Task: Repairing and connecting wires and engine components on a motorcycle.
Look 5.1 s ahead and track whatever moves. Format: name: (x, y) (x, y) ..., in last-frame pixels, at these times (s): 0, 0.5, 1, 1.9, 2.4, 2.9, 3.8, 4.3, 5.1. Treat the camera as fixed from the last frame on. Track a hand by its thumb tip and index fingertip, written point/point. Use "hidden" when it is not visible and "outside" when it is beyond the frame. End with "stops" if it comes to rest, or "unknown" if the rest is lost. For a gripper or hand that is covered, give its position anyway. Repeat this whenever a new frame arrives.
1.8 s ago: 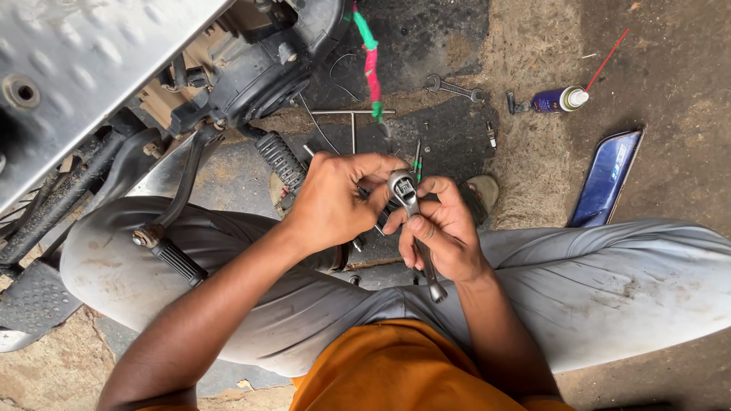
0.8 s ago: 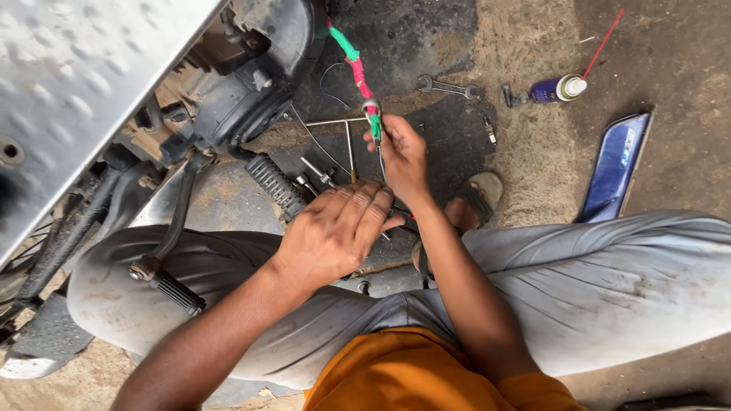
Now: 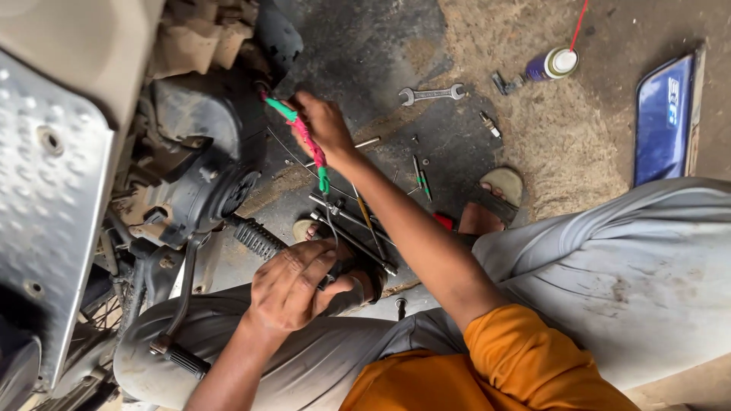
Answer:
long steel ring spanner: (314, 131) (313, 128) (318, 135) (329, 125) (322, 124) (310, 129) (328, 96) (328, 99) (334, 101)
sensor cable wrapped in green and pink tape: (311, 143) (331, 134) (310, 143) (297, 113) stops
left hand: (355, 279)/(330, 250) (333, 260)/(312, 246) (337, 208)/(330, 195) (335, 151)/(335, 137) (334, 151)/(333, 148) (332, 155)/(329, 144) (349, 109)/(347, 93) (353, 110)/(347, 99) (356, 96)/(345, 91)
right hand: (294, 103)/(291, 123) (294, 116)/(306, 136) (338, 138)/(330, 152) (385, 174)/(364, 155) (390, 173)/(378, 158) (370, 152)/(346, 155) (366, 105)/(365, 104) (365, 104)/(373, 100) (418, 122)/(405, 103)

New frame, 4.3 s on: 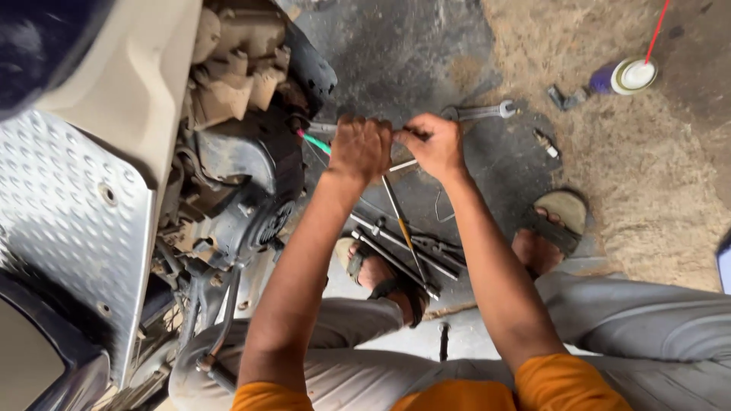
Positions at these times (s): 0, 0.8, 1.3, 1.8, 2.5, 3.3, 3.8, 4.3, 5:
long steel ring spanner: (360, 130) (366, 132) (352, 70) (334, 71) (350, 163) (311, 62) (361, 142) (362, 114) (342, 182)
sensor cable wrapped in green and pink tape: (326, 148) (326, 148) (326, 148) (326, 148) (326, 148) (326, 148) (331, 175) (326, 195) (329, 198)
left hand: (384, 140)/(379, 127) (387, 126)/(377, 119) (370, 62)/(356, 51) (358, 56)/(324, 16) (385, 174)/(370, 163) (372, 155)/(344, 137) (350, 172)/(348, 170) (323, 258)/(316, 225) (300, 277)/(310, 235)
right hand: (397, 133)/(406, 128) (458, 140)/(444, 121) outside/(390, 0) unknown

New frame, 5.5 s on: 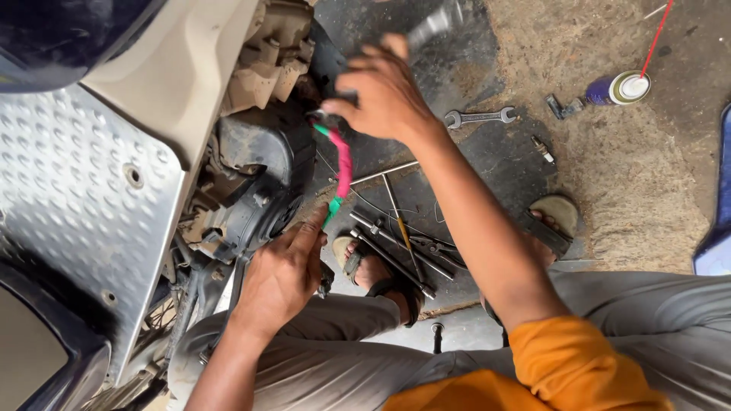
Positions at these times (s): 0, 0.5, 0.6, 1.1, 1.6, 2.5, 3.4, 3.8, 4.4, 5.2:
long steel ring spanner: (388, 63) (351, 174) (369, 147) (368, 147) (380, 58) (398, 79) (357, 99) (333, 156) (391, 151) (382, 117)
sensor cable wrapped in green and pink tape: (345, 167) (332, 178) (320, 175) (318, 178) (297, 178) (368, 144) (336, 239) (336, 339) (369, 343) (371, 212)
left hand: (316, 253)/(325, 208) (311, 245)/(317, 209) (309, 249)/(317, 210) (307, 243)/(309, 209) (309, 241)/(309, 206) (320, 239)/(325, 218) (312, 277)/(320, 239) (319, 268)/(324, 243) (337, 284)/(341, 262) (319, 281)/(323, 259)
right hand: (328, 114)/(346, 103) (327, 141)/(331, 154) (331, 131)/(344, 141) (338, 135)/(341, 139) (317, 109)/(336, 100) (343, 110)/(355, 110) (302, 134)/(312, 128) (308, 140)/(313, 147) (344, 162)/(346, 159) (330, 146)/(334, 147)

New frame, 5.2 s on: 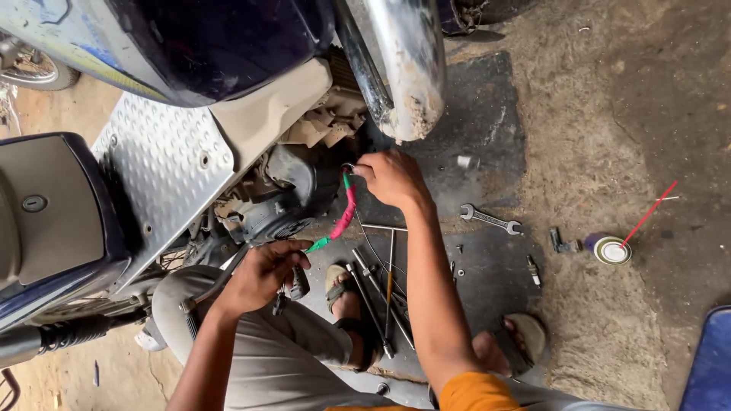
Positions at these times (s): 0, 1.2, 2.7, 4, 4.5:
long steel ring spanner: (409, 166) (406, 177) (343, 321) (412, 317) (403, 322)
sensor cable wrapped in green and pink tape: (347, 216) (348, 220) (345, 206) (362, 212) (375, 207)
left hand: (296, 258)/(309, 246) (298, 259)/(312, 249) (322, 225)/(337, 252) (369, 266)/(380, 260) (380, 259)/(385, 256)
right hand: (359, 167)/(363, 170) (362, 179)/(362, 180) (321, 319)/(327, 311) (389, 288)/(385, 288) (378, 282)/(390, 285)

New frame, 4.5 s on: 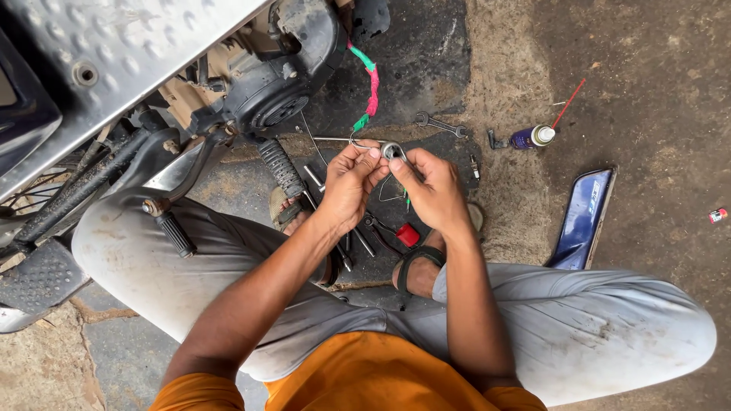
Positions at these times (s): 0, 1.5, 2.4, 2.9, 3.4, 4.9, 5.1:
long steel ring spanner: (420, 200) (412, 217) (423, 207) (426, 204) (421, 213) (354, 209) (329, 208)
sensor cable wrapped in green and pink tape: (373, 90) (371, 92) (382, 88) (379, 86) (384, 87) (371, 99) (362, 104)
left hand: (374, 149)/(379, 147) (381, 158)/(387, 150) (384, 163)/(383, 159) (381, 165)/(376, 152) (381, 162)/(397, 152) (353, 169)/(357, 165) (341, 169)/(346, 169)
right hand: (394, 162)/(397, 170) (399, 172)/(389, 185) (405, 166)/(395, 187) (409, 165)/(401, 188) (412, 173)/(396, 189) (365, 190)/(355, 182) (366, 171)/(364, 172)

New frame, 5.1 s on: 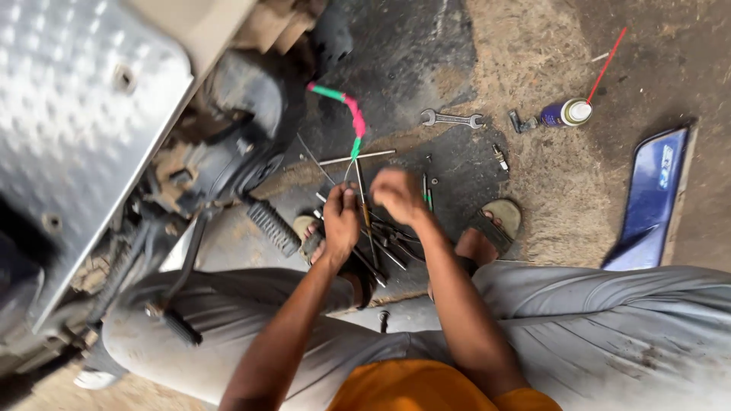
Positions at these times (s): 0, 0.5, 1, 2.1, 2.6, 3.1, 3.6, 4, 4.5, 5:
long steel ring spanner: (346, 232) (351, 251) (333, 251) (358, 234) (388, 268) (376, 274) (389, 289) (471, 273) (473, 266) (446, 278)
sensor cable wrapped in green and pink tape: (356, 115) (360, 140) (352, 148) (326, 111) (321, 119) (326, 136) (328, 133) (331, 122) (327, 127) (341, 146)
left hand: (350, 190)/(356, 187) (331, 220)/(341, 216) (313, 224)/(316, 219) (287, 168)/(303, 169) (297, 196)/(311, 195) (306, 219)/(318, 218) (306, 214)/(317, 209) (361, 196)/(377, 190) (358, 194)/(372, 192) (343, 212)/(353, 210)
right hand: (377, 185)/(375, 186) (339, 97)/(342, 83) (333, 91)/(338, 76) (328, 102)/(331, 81) (329, 105)/(330, 81) (331, 102)/(333, 84) (331, 103)/(334, 80) (329, 102)/(329, 85) stops

